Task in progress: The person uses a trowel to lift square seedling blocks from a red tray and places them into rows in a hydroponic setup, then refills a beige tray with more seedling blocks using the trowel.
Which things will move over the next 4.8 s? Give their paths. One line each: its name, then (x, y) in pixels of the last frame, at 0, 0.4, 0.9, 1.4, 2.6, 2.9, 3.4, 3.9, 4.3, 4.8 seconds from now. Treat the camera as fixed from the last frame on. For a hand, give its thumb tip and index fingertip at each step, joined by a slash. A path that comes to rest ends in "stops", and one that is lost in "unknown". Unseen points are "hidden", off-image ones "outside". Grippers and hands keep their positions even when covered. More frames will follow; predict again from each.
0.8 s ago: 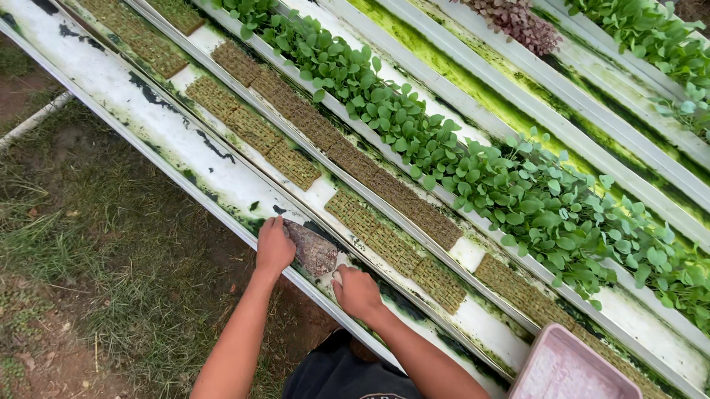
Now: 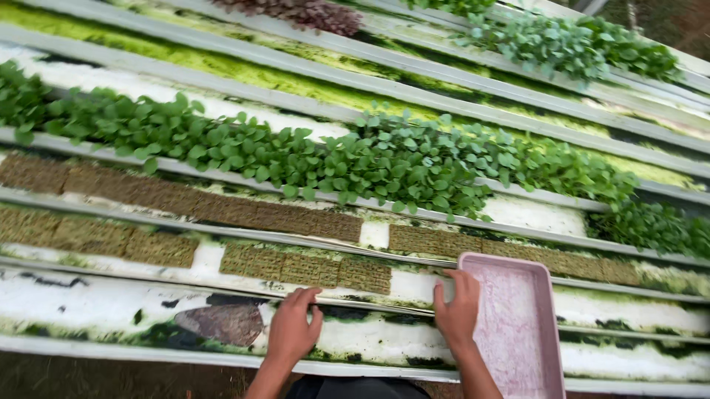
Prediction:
empty pink tray: (510, 329) (500, 336) (640, 368) outside outside outside outside outside outside outside
left hand: (313, 311)/(319, 294) (435, 310)/(410, 282) (483, 309)/(477, 287) (639, 356)/(636, 337) outside/(691, 308) (709, 318)/(677, 302) outside/(681, 315) outside/(680, 315) outside outside
right hand: (437, 285)/(442, 274) (515, 319)/(531, 315) (595, 354)/(590, 347) outside outside outside outside outside outside outside

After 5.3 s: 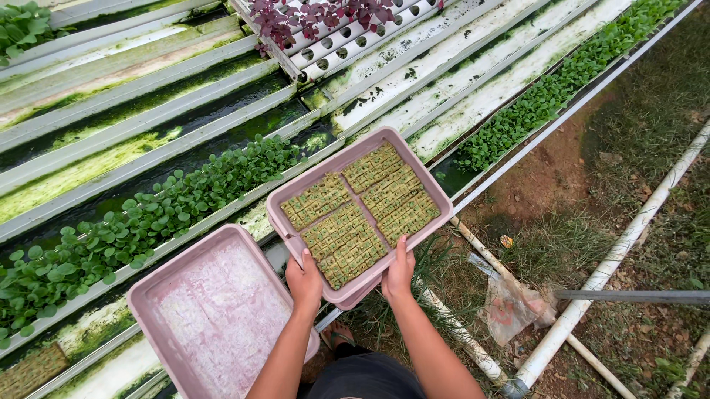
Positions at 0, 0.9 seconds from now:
pink tray of seedling blocks: (359, 213) (177, 353)
left hand: (305, 253)/(305, 247) outside
right hand: (403, 239)/(397, 242) (232, 261)/(224, 251)

